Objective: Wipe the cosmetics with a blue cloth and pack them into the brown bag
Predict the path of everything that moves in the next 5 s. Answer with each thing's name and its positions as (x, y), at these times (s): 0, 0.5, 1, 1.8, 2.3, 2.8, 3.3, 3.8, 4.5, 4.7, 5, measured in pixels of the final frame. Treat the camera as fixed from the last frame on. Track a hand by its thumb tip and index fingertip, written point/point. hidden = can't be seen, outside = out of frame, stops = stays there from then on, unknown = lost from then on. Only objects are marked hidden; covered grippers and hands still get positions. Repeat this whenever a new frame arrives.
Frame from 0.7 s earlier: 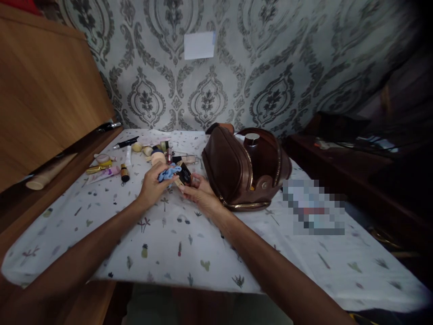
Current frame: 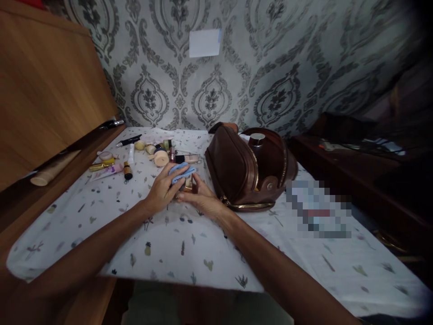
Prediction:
blue cloth: (182, 172) (177, 172) (181, 186) (176, 179) (191, 192) (180, 186) (170, 174) (177, 183) (183, 185) (186, 194) (174, 190)
gold square compact with black circle: (189, 183) (190, 177) (199, 175) (185, 186) (195, 179) (195, 178) (191, 183) (185, 191) (185, 193) (189, 198) (186, 187)
left hand: (183, 178)/(190, 166) (180, 174)/(183, 169) (185, 185)/(188, 183) (182, 177)/(184, 173) (190, 193)/(195, 195) (181, 183)/(187, 183) (174, 169)/(176, 168) (180, 182)/(182, 182) (184, 183)/(188, 183) (187, 193)/(191, 196) (179, 192)/(177, 193)
right hand: (178, 196)/(182, 172) (190, 184)/(190, 178) (213, 166)/(193, 166) (190, 174)/(181, 180) (199, 170)/(189, 175) (202, 167)/(189, 171) (180, 191)/(189, 163) (182, 208)/(183, 171) (182, 199)/(187, 160) stops

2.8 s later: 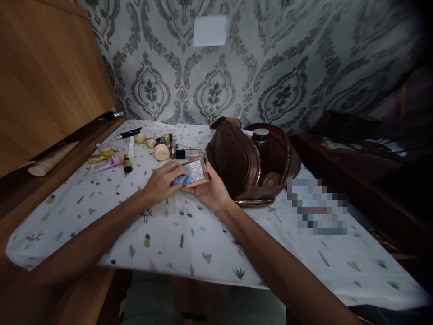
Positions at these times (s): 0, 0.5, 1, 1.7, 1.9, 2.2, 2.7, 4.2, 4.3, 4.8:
blue cloth: (181, 180) (171, 168) (178, 176) (184, 179) (187, 188) (175, 184) (170, 182) (254, 144) (251, 143) (247, 146)
gold square compact with black circle: (196, 172) (192, 177) (186, 185) (185, 187) (189, 192) (187, 181) (183, 174) (276, 142) (269, 147) (265, 152)
left hand: (182, 177)/(187, 177) (175, 163)/(177, 162) (180, 176)/(183, 176) (185, 177)/(189, 177) (187, 187)/(191, 190) (180, 186)/(177, 186) (181, 179)/(183, 168) (268, 139)/(260, 145) (265, 137)/(257, 144) (255, 139)/(252, 145)
right hand: (204, 161)/(190, 165) (181, 185)/(190, 157) (182, 202)/(184, 165) (182, 193)/(189, 154) (182, 193)/(192, 153) (181, 193)/(191, 155) (181, 180)/(189, 160) (282, 144)/(271, 140) (279, 147)/(268, 145) (275, 154)/(265, 144)

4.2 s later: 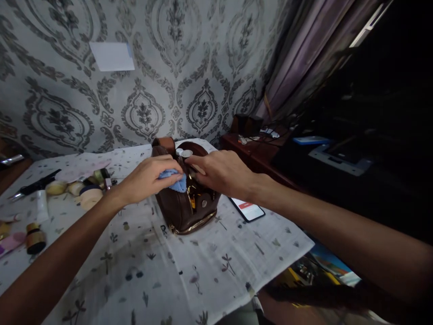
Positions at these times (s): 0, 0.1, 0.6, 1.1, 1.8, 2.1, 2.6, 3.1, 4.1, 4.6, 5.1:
blue cloth: (175, 181) (171, 181) (167, 185) (166, 188) (166, 188) (168, 188) (167, 190) (145, 232) (126, 198) (136, 220) (138, 219)
gold square compact with black circle: (195, 168) (192, 172) (194, 173) (197, 181) stops
left hand: (183, 175)/(181, 178) (179, 175)/(178, 178) (171, 179)/(173, 181) (165, 186)/(171, 184) (165, 187)/(172, 185) (164, 191)/(179, 185) (163, 194)/(178, 185) (138, 230)/(152, 225) (121, 190)/(126, 188) (136, 214)/(140, 213) (137, 213)/(142, 212)
right hand: (198, 171)/(192, 166) (199, 173)/(192, 169) (200, 175)/(192, 165) (208, 186)/(198, 179) (203, 184)/(201, 182) unknown

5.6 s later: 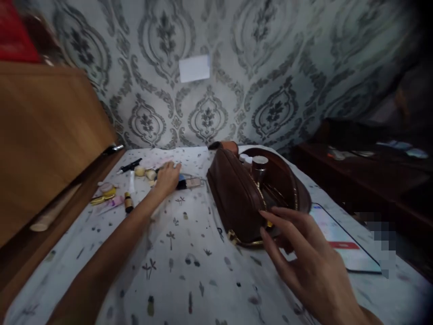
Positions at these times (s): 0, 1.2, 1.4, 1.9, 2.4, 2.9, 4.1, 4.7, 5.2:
blue cloth: (180, 178) (165, 214) (180, 220) (174, 215) (170, 218) (178, 224) (175, 228) (167, 225) (166, 218)
left hand: (176, 175)/(180, 171) (162, 208)/(167, 204) (178, 221)/(184, 215) (169, 216)/(177, 211) (166, 216)/(172, 214) (172, 223)/(180, 217) (171, 226)/(178, 221) (164, 223)/(169, 222) (162, 219)/(168, 215)
right hand: (267, 231)/(259, 216) (173, 230)/(179, 219) (178, 227)/(182, 217) (183, 227)/(186, 223) (185, 226)/(186, 224) (188, 229)/(183, 216) (185, 232)/(179, 217) (181, 232)/(179, 229) (182, 233)/(178, 226)

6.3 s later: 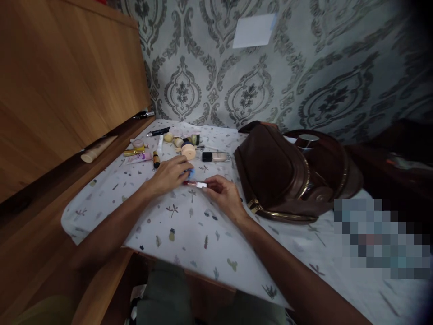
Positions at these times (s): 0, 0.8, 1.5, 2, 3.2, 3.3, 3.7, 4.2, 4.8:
blue cloth: (190, 172) (180, 184) (195, 192) (192, 179) (190, 188) (191, 188) (191, 187) (196, 190) (212, 195)
small pink makeup palette: (198, 184) (199, 185) (212, 176) (207, 177) (210, 181) (211, 182) (207, 183) (222, 177) (249, 177)
left hand: (187, 172)/(192, 173) (183, 184)/(188, 183) (202, 188)/(201, 189) (201, 175)/(200, 170) (201, 174)/(201, 179) (201, 174)/(200, 179) (202, 176)/(200, 176) (208, 183)/(207, 175) (226, 181)/(227, 182)
right hand: (202, 187)/(204, 184) (203, 188)/(205, 183) (205, 182)/(203, 179) (203, 185)/(209, 190) (206, 181)/(206, 178) (206, 181)/(205, 178) (203, 185)/(205, 185) (211, 180)/(217, 168) (243, 182)/(246, 165)

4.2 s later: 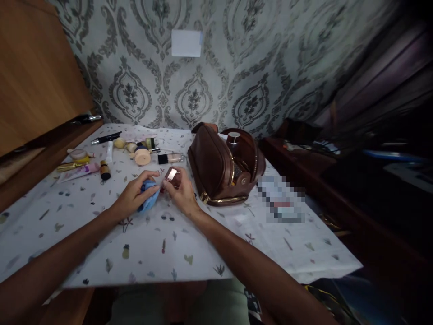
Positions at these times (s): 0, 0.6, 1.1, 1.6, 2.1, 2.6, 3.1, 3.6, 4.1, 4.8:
blue cloth: (149, 195) (161, 198) (230, 221) (227, 229) (226, 226) (225, 225) (224, 227) hidden hidden (170, 196)
small pink makeup palette: (173, 177) (188, 175) (260, 152) (244, 172) (242, 176) (243, 176) hidden hidden hidden hidden
left hand: (159, 186)/(160, 178) (172, 181)/(176, 182) (248, 205)/(244, 177) (235, 218)/(241, 195) (234, 218)/(240, 194) (232, 218)/(240, 194) (232, 218)/(240, 193) (223, 202)/(235, 189) (221, 206)/(233, 188) (178, 185)/(180, 187)
right hand: (163, 182)/(168, 169) (182, 181)/(185, 164) (253, 153)/(258, 139) (247, 173)/(241, 164) (244, 174)/(242, 170) (251, 179)/(250, 180) (251, 182)/(254, 185) (259, 203)/(247, 194) (254, 204)/(249, 184) (210, 204)/(198, 188)

